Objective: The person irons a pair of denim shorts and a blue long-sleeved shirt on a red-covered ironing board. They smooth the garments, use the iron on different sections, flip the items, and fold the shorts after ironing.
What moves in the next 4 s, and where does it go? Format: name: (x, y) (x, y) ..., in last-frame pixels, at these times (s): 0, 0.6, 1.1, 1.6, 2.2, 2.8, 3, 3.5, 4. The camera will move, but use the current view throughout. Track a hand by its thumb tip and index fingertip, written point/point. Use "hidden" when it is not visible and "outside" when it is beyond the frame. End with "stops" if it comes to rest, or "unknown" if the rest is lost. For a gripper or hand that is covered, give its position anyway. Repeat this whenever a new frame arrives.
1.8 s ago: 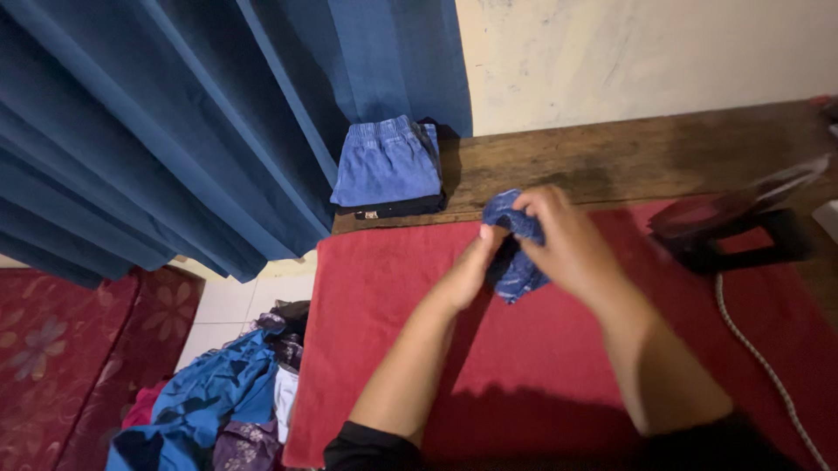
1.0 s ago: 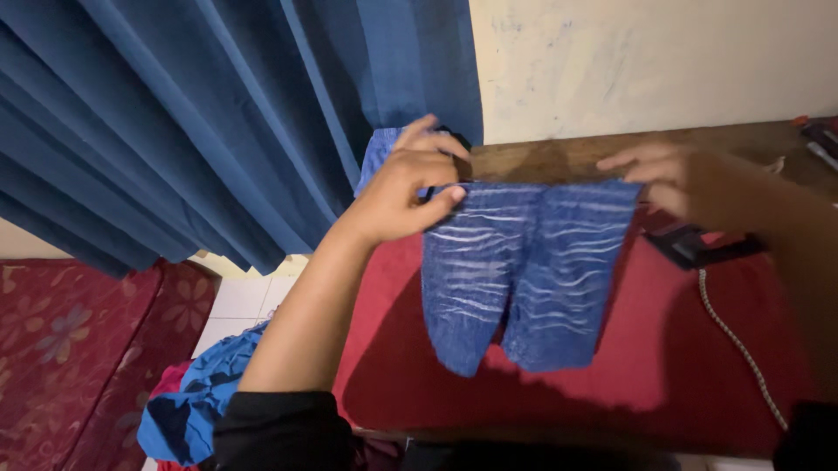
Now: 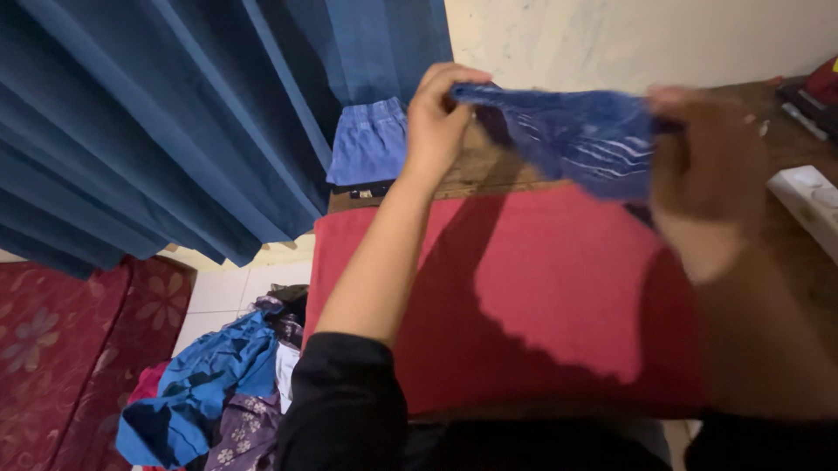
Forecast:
dark blue denim shorts with Batman logo: (570, 137) (515, 252) (518, 245) (512, 253) (510, 243) (498, 244) stops
black and silver clothes iron: (642, 212) (642, 212) (642, 212) (653, 155) (538, 210) (509, 243) (499, 236) (561, 245) (516, 249)
left hand: (467, 107)/(481, 78) (454, 275)/(423, 239) (456, 288)/(452, 252) (453, 281)/(447, 245) (449, 284)/(447, 241) stops
right hand: (665, 134)/(651, 103) (601, 258)/(613, 255) (651, 260)/(679, 255) (692, 183)/(716, 167) (564, 230)/(573, 217) (533, 261)/(540, 250) (515, 248)/(521, 239) (592, 269)/(605, 256) (529, 257)/(533, 245)

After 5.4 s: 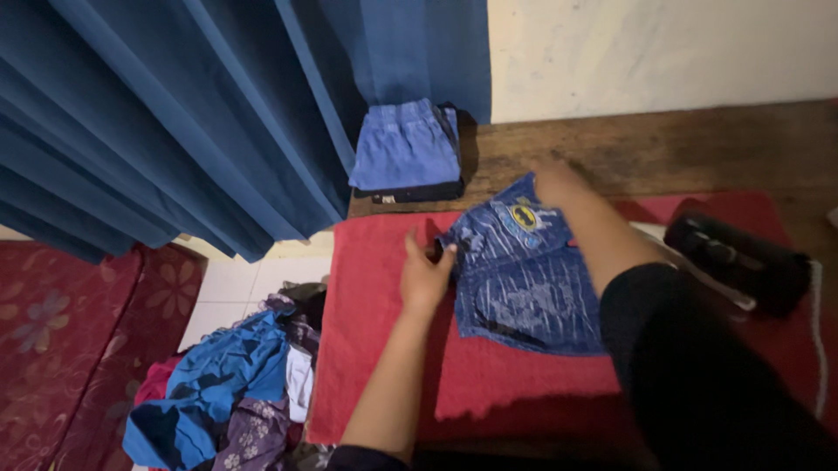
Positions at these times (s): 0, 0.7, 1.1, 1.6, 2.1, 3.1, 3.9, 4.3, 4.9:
dark blue denim shorts with Batman logo: (526, 268) (548, 296) (555, 300) (556, 298) (557, 296) (554, 307) (552, 318) (551, 317) (545, 294)
black and silver clothes iron: (731, 262) (731, 262) (731, 262) (701, 244) (663, 231) (593, 280) (563, 293) (575, 291) (585, 323)
left hand: (452, 250)/(413, 229) (446, 306)/(453, 295) (450, 317)/(462, 312) (453, 289)/(446, 275) (479, 291)/(455, 272) (478, 305)/(464, 300) (481, 302)/(465, 287) (471, 295)/(462, 285) (471, 312)/(461, 302)
right hand: (538, 181)/(526, 164) (638, 321)/(625, 313) (654, 340)/(641, 330) (711, 268)/(719, 242) (670, 230)/(672, 208) (596, 274)/(598, 264) (556, 279)/(561, 264) (569, 285)/(569, 268) (584, 316)/(581, 306)

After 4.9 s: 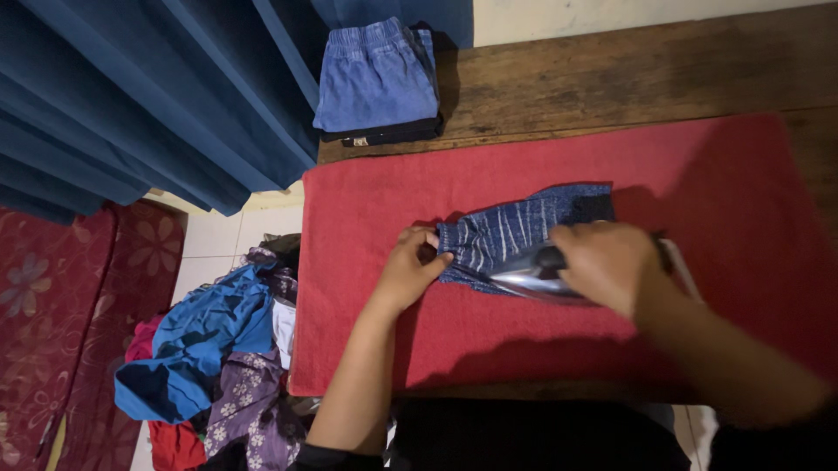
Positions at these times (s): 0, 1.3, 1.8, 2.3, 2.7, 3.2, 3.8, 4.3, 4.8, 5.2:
dark blue denim shorts with Batman logo: (526, 235) (521, 263) (517, 257) (515, 265) (518, 245) (529, 243) stops
black and silver clothes iron: (566, 268) (530, 234) (555, 226) (521, 228) (589, 242) (616, 212) (622, 207) (603, 201) (584, 211) (595, 217)
left hand: (448, 256)/(438, 247) (442, 238)/(431, 212) (439, 236)/(430, 222) (438, 236)/(426, 225) (437, 238)/(425, 226) (437, 238)/(429, 222) (442, 234)/(434, 222) stops
right hand: (566, 258)/(563, 247) (531, 225)/(532, 207) (551, 222)/(558, 202) (519, 217)/(523, 200) (594, 234)/(608, 223) (617, 199)/(629, 185) (624, 189)/(642, 175) (606, 184)/(610, 168) (578, 201)/(592, 191) (595, 209)/(602, 189)

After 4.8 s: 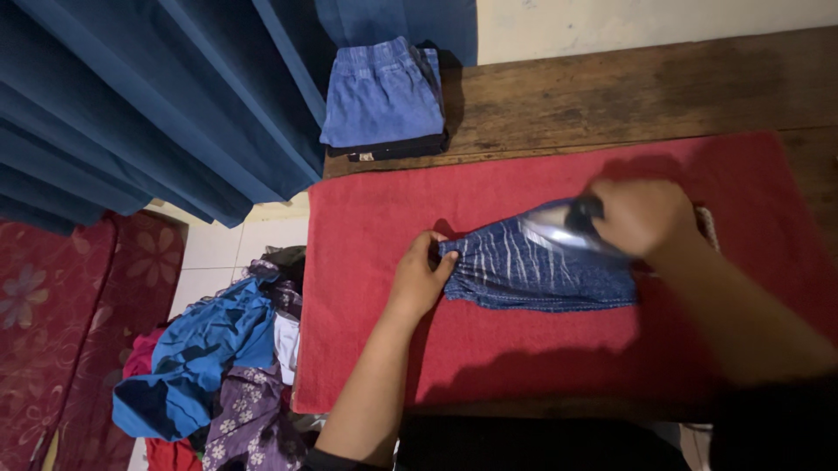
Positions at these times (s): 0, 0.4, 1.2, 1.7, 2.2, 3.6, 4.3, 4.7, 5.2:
dark blue denim shorts with Batman logo: (537, 266) (541, 264) (531, 249) (523, 244) (522, 256) (542, 254) (529, 252) (535, 254) (540, 260)
black and silver clothes iron: (592, 228) (603, 234) (581, 281) (536, 273) (579, 259) (778, 133) (768, 154) stops
left hand: (454, 253)/(444, 241) (456, 253)/(446, 241) (454, 277)/(430, 237) (457, 286)/(441, 251) (450, 286)/(436, 240) (449, 260)/(431, 233) (444, 254)/(430, 223) (457, 262)/(422, 230) (491, 250)/(467, 213)
right hand: (586, 218)/(600, 208) (603, 226)/(610, 207) (583, 275)/(580, 255) (539, 269)/(535, 247) (586, 253)/(590, 232) (773, 165)/(822, 138) (549, 262)/(540, 244) (520, 301)/(517, 230) (533, 255)/(544, 218)

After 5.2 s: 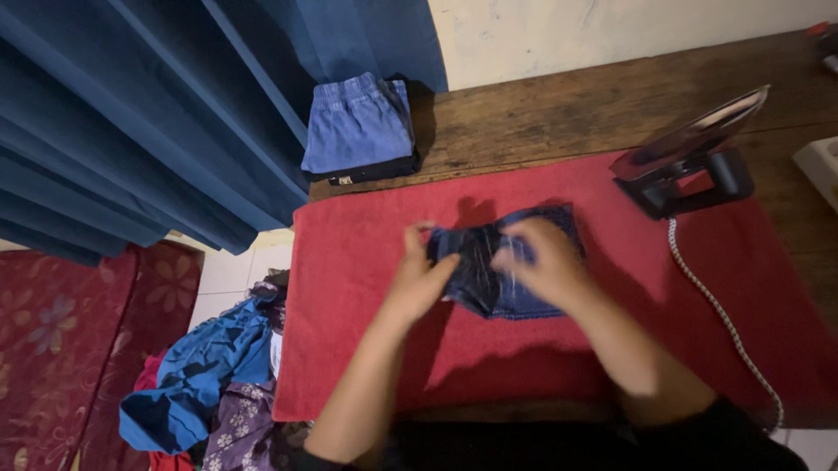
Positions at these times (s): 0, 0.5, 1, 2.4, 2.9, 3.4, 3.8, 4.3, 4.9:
dark blue denim shorts with Batman logo: (500, 266) (536, 259) (534, 247) (333, 46) (360, 121) (409, 135) (408, 153) (396, 215) (367, 121)
left hand: (453, 258)/(432, 225) (491, 248)/(476, 227) (515, 281)/(491, 239) (270, 92)/(267, 73) (315, 162)/(316, 151) (338, 111)/(343, 101) (359, 156)/(321, 111) (346, 186)/(344, 170) (320, 118)/(280, 78)
right hand: (493, 261)/(505, 227) (554, 237)/(560, 211) (525, 310)/(517, 267) (369, 66)/(365, 56) (389, 149)/(383, 146) (412, 81)/(412, 74) (400, 121)/(386, 118) (425, 207)/(420, 195) (376, 95)/(376, 57)

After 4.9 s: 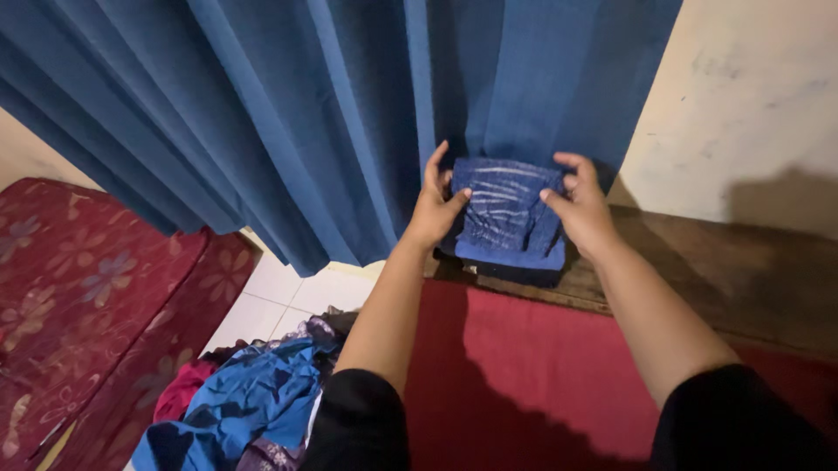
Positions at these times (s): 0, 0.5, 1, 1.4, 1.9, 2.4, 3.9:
bright blue shirt: (242, 406) (242, 406) (242, 406) (242, 406) (242, 406) (242, 423) (255, 395)
left hand: (470, 194)/(445, 145) (508, 203)/(508, 165) (485, 240)/(481, 197) (327, 378)/(323, 327) (275, 469)/(274, 457) (273, 437)/(261, 418) (170, 422)/(149, 417)
right hand: (541, 193)/(553, 157) (509, 205)/(514, 169) (497, 221)/(503, 179) (327, 355)/(312, 315) (302, 434)/(280, 414) (311, 436)/(294, 409) (292, 305)/(276, 296)

